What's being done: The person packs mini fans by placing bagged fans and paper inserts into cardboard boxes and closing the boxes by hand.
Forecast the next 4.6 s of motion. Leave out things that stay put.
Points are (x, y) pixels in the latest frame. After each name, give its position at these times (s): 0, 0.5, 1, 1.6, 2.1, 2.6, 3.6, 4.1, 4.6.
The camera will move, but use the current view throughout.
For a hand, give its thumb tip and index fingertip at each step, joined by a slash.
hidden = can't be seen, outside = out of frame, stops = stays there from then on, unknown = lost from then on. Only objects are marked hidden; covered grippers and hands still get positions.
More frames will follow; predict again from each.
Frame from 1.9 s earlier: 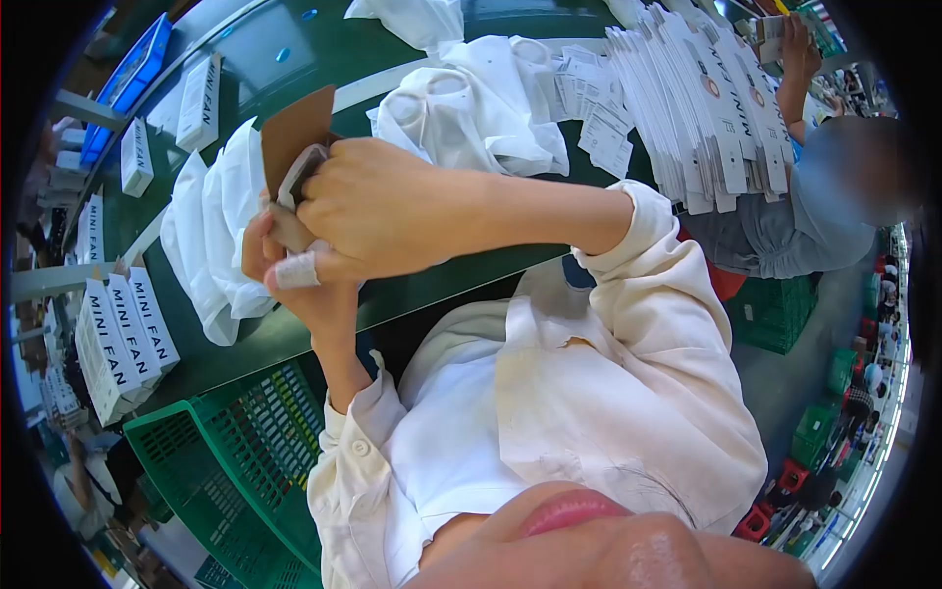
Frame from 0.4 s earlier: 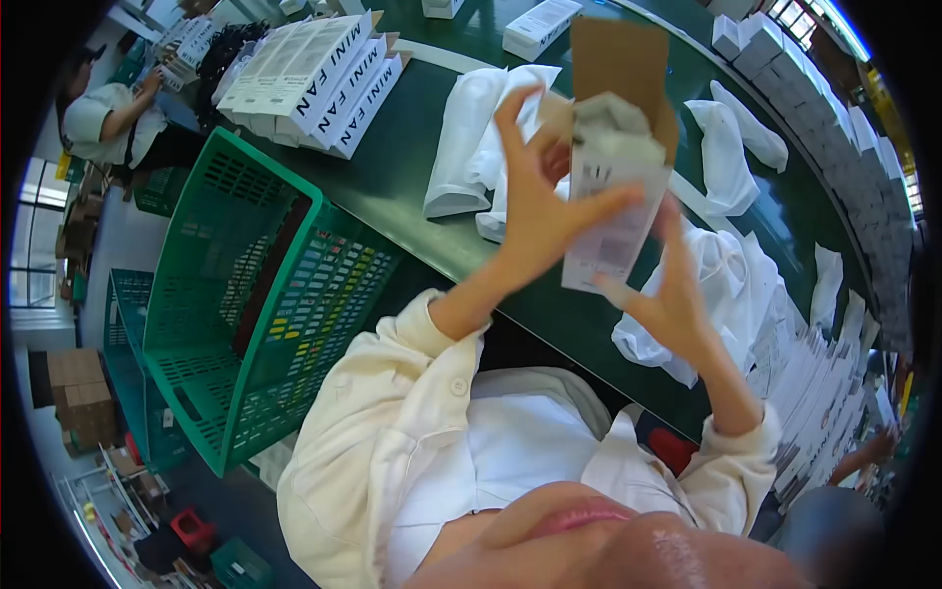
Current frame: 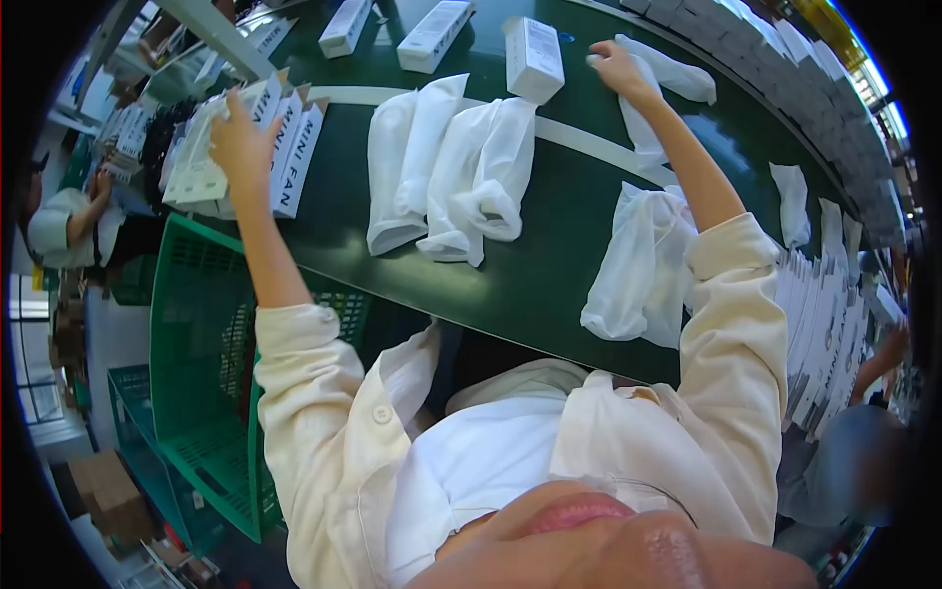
white mini fan box: (243, 125) (522, 130) (556, 254) (598, 213) (634, 245) (623, 217) (630, 229) (620, 212) (497, 54)
fan in white bag: (640, 110) (636, 68) (629, 166) (581, 192) (614, 244) (602, 218) (606, 233) (619, 237) hidden
printed paper insert: hidden hidden hidden hidden hidden (734, 339) (800, 226) hidden hidden
left hand: (269, 117)/(239, 91) (506, 194)/(486, 113) (585, 259)/(546, 182) (612, 262)/(552, 168) (623, 282)/(607, 192) (623, 264)/(587, 161) (635, 284)/(603, 174) (639, 260)/(599, 173) (288, 92)/(251, 85)
right hand: (585, 59)/(593, 50) (626, 85)/(624, 62) (734, 75)/(739, 69) (629, 179)/(622, 163) (663, 259)/(657, 236) (734, 330)/(745, 319) (807, 260)/(818, 260) (601, 269)/(611, 223) (525, 41)/(531, 45)

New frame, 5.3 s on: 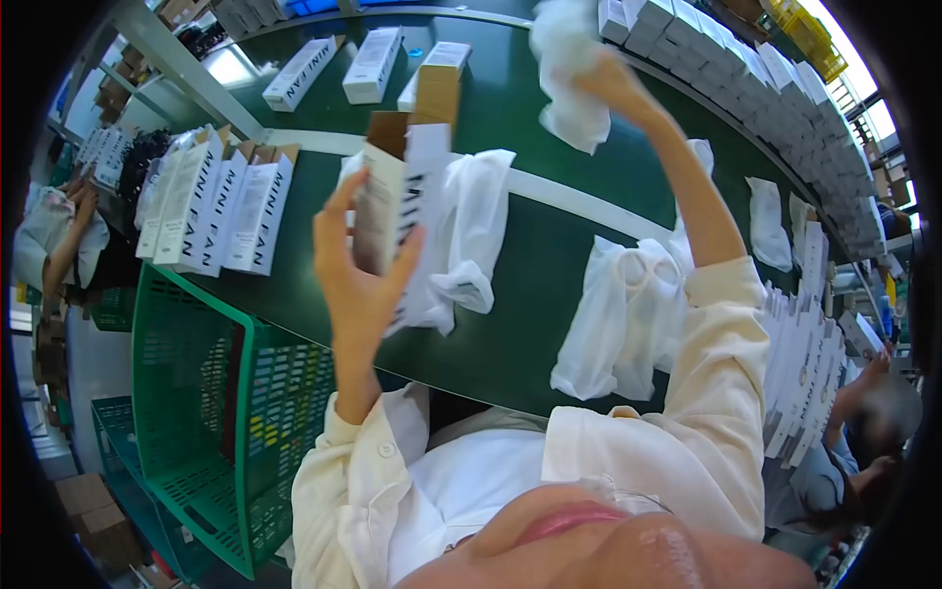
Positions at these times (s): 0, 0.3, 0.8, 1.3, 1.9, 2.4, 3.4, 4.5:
white mini fan box: (400, 191) (543, 238) (521, 289) (578, 302) (582, 326) (574, 317) (559, 316) (600, 283)
fan in white bag: (571, 74) (651, 117) (651, 217) (665, 245) (728, 377) (741, 416) (644, 333) (630, 306)
left hand: (417, 237)/(368, 177) (550, 279)/(521, 231) (565, 309)/(547, 192) (590, 314)/(558, 222) (604, 333)/(574, 255) (601, 333)/(566, 254) (591, 337)/(540, 250) (608, 329)/(584, 236)
right hand: (563, 90)/(567, 64) (761, 10)/(768, 10) (725, 103)/(733, 93) (861, 212)/(844, 190) (674, 251)/(698, 244) (655, 236)/(672, 239) (600, 277)/(597, 258) (735, 311)/(751, 279)

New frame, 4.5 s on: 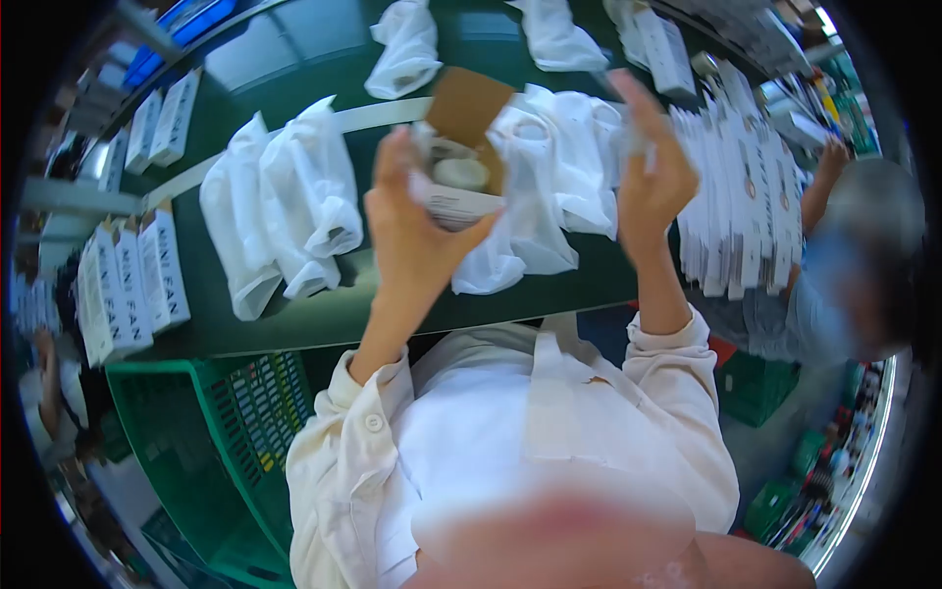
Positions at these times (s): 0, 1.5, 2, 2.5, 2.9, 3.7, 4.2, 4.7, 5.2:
white mini fan box: (459, 169) (264, 49) stops
white mini fan box: (163, 269) (209, 283) (313, 250) (438, 185) (482, 177) (476, 164) (486, 120) (420, 71) (313, 64)
white mini fan box: (665, 56) (665, 56) (665, 56) (665, 56) (665, 56) (665, 56) (665, 56) (665, 56) (526, 37)
fan in white bag: (403, 47) (361, 29) (290, 98) (418, 174) (449, 191) (444, 178) (463, 133) hidden hidden
printed paper insert: hidden hidden hidden hidden hidden (644, 213) (634, 43) hidden hidden
left hand: (492, 211)/(412, 132) (223, 266)/(194, 221) (335, 231)/(232, 215) (457, 214)/(367, 165) (482, 230)/(419, 159) (483, 221)/(405, 150) (497, 175)/(425, 102) (442, 105)/(432, 46) (336, 42)/(288, 25)
right hand: (619, 136)/(619, 94) (363, 15)/outside unknown

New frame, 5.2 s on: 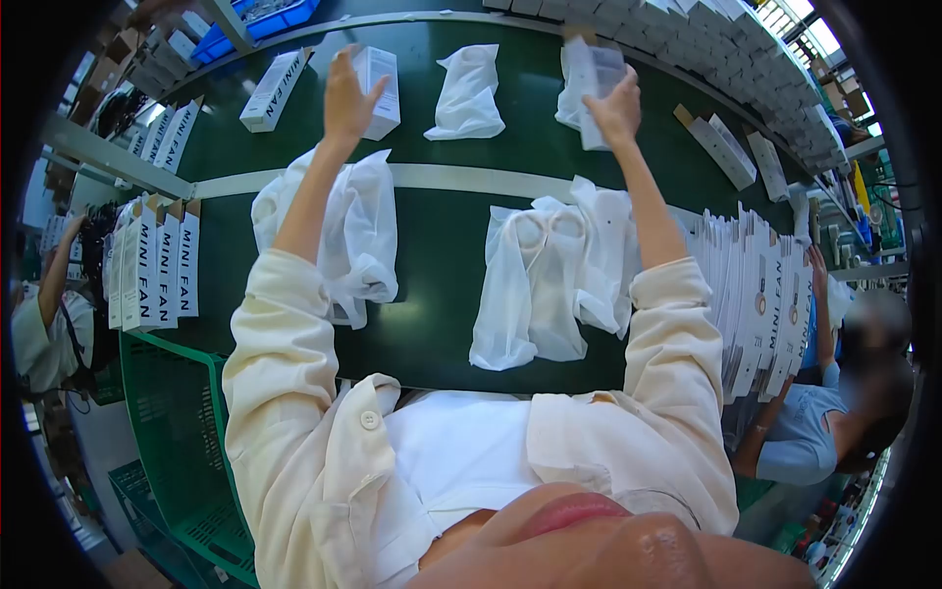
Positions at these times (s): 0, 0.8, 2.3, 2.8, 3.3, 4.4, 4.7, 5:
white mini fan box: (377, 91) (223, 114) stops
white mini fan box: (596, 91) (434, 202) (410, 246) (418, 242) (476, 234) (489, 230) (496, 148) (336, 87)
white mini fan box: (718, 147) (718, 147) (718, 147) (718, 147) (718, 147) (718, 147) (718, 147) (641, 97)
fan in white bag: (468, 93) (441, 62) (412, 223) (419, 219) (474, 227) hidden hidden hidden
printed paper insert: hidden hidden (661, 264) (675, 265) (682, 210) (518, 150) hidden hidden
left hand: (404, 69)/(358, 42) (447, 225)/(418, 188) (443, 252)/(359, 203) (446, 253)/(363, 200) (489, 267)/(443, 195) (524, 254)/(487, 174) (492, 189)/(456, 118) (353, 58)/(285, 45)
right hand: (578, 96)/(618, 72) (449, 52)/(456, 28) (651, 278)/(661, 257) (665, 282)/(671, 268) (690, 219)/(695, 212) (508, 193)/(512, 179) (487, 162)/(482, 152) (649, 92)/(672, 63)

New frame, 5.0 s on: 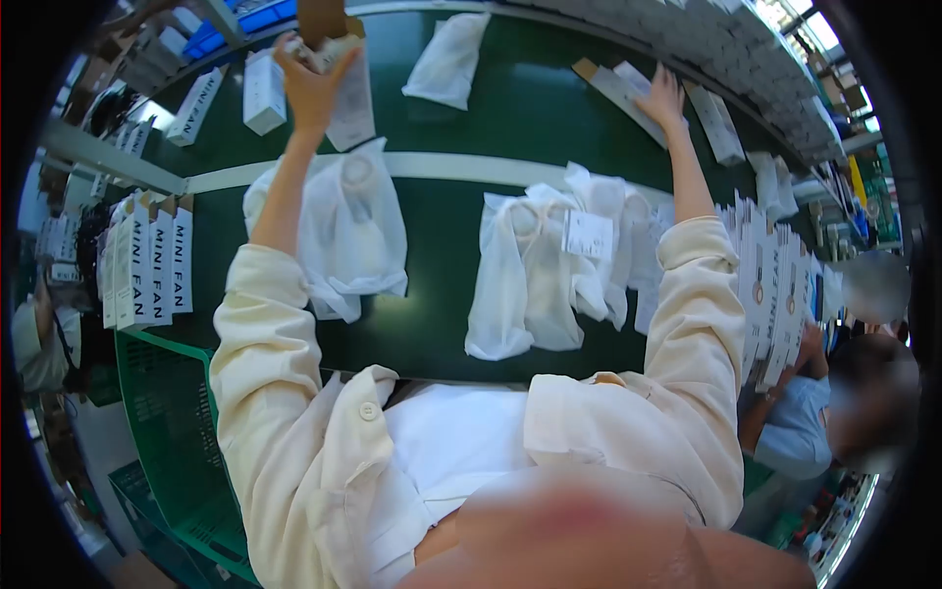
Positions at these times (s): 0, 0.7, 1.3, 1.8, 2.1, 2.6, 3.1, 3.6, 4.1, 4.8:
white mini fan box: (339, 81) (245, 89) stops
white mini fan box: (626, 100) (252, 105) (429, 223) (440, 237) (477, 227) (469, 216) (495, 226) (422, 181) (456, 62) (456, 62)
white mini fan box: hidden hidden hidden hidden hidden hidden (129, 264) (129, 264) (130, 229) (456, 176)
fan in white bag: (447, 62) (422, 63) (464, 69) (432, 198) (477, 215) (469, 208) (495, 226) (396, 166) hidden hidden
fan in white bag: (368, 221) (368, 221) (368, 221) (368, 221) (368, 221) (368, 221) (368, 221) (368, 221) (368, 221) (606, 45)
printed paper insert: (587, 234) (587, 234) (587, 234) (587, 234) (587, 234) (602, 239) (512, 189) (401, 136) hidden hidden
left hand: (357, 54)/(291, 37) (308, 79)/(208, 59) (475, 235)/(400, 174) (478, 235)/(395, 175) (506, 251)/(441, 177) (498, 232)/(426, 167) (519, 256)/(471, 193) (458, 187)/(360, 124) (147, 235)/(118, 222) (462, 233)/(423, 190)
right hand: (633, 95)/(657, 68) (415, 47)/(404, 25) outside (452, 203)/(445, 168) (527, 201)/(522, 176) (597, 228)/(598, 203) (530, 224)/(531, 206) (451, 236)/(453, 180) (465, 105)/(446, 82) outside

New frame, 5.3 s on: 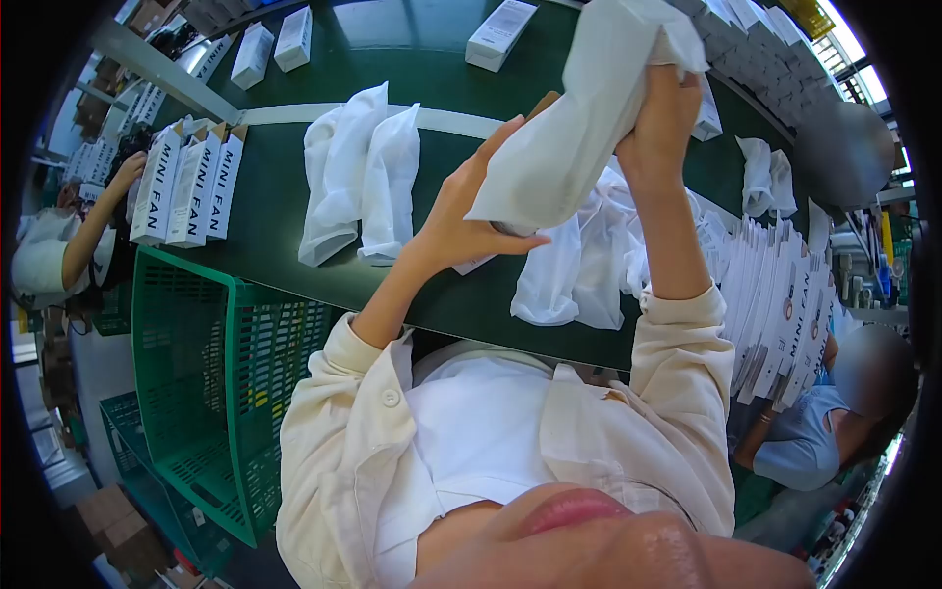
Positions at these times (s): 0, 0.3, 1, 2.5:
white mini fan box: (493, 243) (512, 224) (476, 227) (542, 255)
fan in white bag: (581, 125) (576, 125) (510, 138) (586, 264)
left hand: (540, 244)/(514, 141) (552, 236)/(494, 154) (545, 238)/(465, 156) (573, 289)/(579, 216)
right hand: (652, 32)/(659, 36) (616, 66)/(636, 51) (531, 117)/(544, 102) (613, 273)/(612, 259)

